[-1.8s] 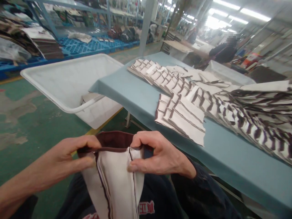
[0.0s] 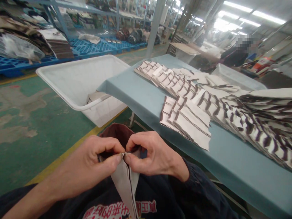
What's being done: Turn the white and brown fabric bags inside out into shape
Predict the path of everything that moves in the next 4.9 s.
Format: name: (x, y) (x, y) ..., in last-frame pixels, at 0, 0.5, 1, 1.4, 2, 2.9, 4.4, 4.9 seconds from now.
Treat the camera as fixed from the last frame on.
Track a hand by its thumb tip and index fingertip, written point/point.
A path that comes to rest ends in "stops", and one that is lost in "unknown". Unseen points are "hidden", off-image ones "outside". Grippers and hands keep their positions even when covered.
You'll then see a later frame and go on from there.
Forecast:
white and brown fabric bag: (124, 170) (125, 173) (124, 173) (124, 173) (122, 174) (120, 174) (130, 171) (131, 170)
left hand: (117, 156)/(119, 169) (116, 159)/(116, 169) (117, 153)/(116, 166) (119, 155)/(118, 164) (117, 154)/(118, 163) (115, 152)/(118, 161) (117, 152)/(129, 150) (109, 156)/(132, 156)
right hand: (125, 156)/(130, 158) (123, 158)/(128, 158) (125, 157)/(128, 157) (125, 153)/(125, 153) (129, 147)/(128, 152) (119, 160)/(124, 160) (125, 157)/(135, 155) (118, 159)/(136, 156)

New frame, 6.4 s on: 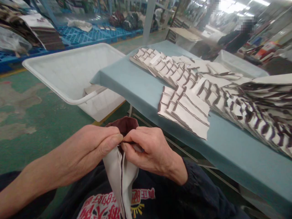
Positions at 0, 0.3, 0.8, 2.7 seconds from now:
white and brown fabric bag: (121, 165) (120, 169) (124, 165) (132, 178)
left hand: (120, 133)/(107, 155) (124, 149)/(106, 166) (113, 150)/(102, 171) (133, 166)/(133, 182)
right hand: (124, 142)/(125, 150) (120, 152)/(128, 157) (118, 149)/(136, 150) (130, 187)/(143, 164)

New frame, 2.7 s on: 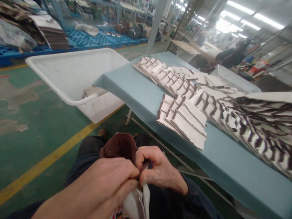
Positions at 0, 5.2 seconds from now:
white and brown fabric bag: (130, 189) (133, 150)
left hand: (133, 175)/(131, 192) (140, 131)/(135, 137)
right hand: (128, 198)/(141, 173) (146, 140)/(158, 142)

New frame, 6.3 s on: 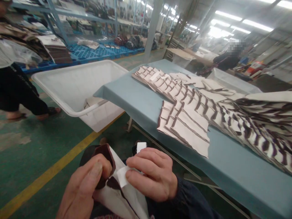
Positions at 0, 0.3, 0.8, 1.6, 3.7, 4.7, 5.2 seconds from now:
white and brown fabric bag: (116, 190) (117, 186) (114, 179) (110, 176) (113, 177) (116, 176) (123, 186)
white fabric strip: (128, 170) (125, 173) (125, 173) (118, 163) (116, 168) (116, 167) (119, 187)
left hand: (101, 161)/(101, 186) (107, 170)/(98, 193) (114, 173)/(108, 186) (112, 162)/(113, 166) (113, 163)/(114, 169) (110, 166)/(115, 169) (110, 169)/(114, 173)
right hand: (130, 174)/(123, 178) (125, 173)/(121, 176) (118, 171)/(129, 177) (118, 163)/(120, 167) (109, 174)/(121, 170) (100, 170)/(121, 166) (101, 176)/(119, 169)

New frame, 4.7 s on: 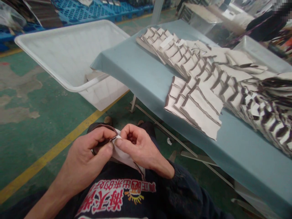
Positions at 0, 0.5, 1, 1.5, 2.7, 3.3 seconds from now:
white and brown fabric bag: (118, 152) (126, 162) (120, 168) (116, 170) (118, 161) (114, 167)
white fabric strip: (117, 144) (121, 163) (123, 170) (122, 171) (123, 167) (121, 173)
left hand: (111, 142)/(116, 145) (111, 145)/(116, 149) (111, 150)/(118, 154) (106, 148)/(112, 151) (111, 133)/(103, 155) (116, 147)/(109, 159)
right hand: (98, 146)/(123, 142) (99, 153)/(120, 145) (115, 143)/(121, 129) (116, 150)/(125, 149) (129, 144)/(120, 150) (122, 148)/(119, 154)

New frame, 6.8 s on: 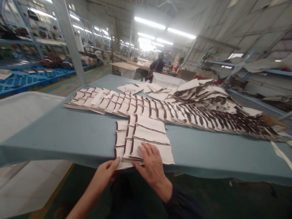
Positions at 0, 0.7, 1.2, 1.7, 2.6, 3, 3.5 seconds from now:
white and brown fabric bag: (121, 146) hidden hidden outside outside hidden hidden
right hand: (137, 160)/(137, 149) (141, 150)/(137, 147) outside/(98, 209) outside outside outside unknown

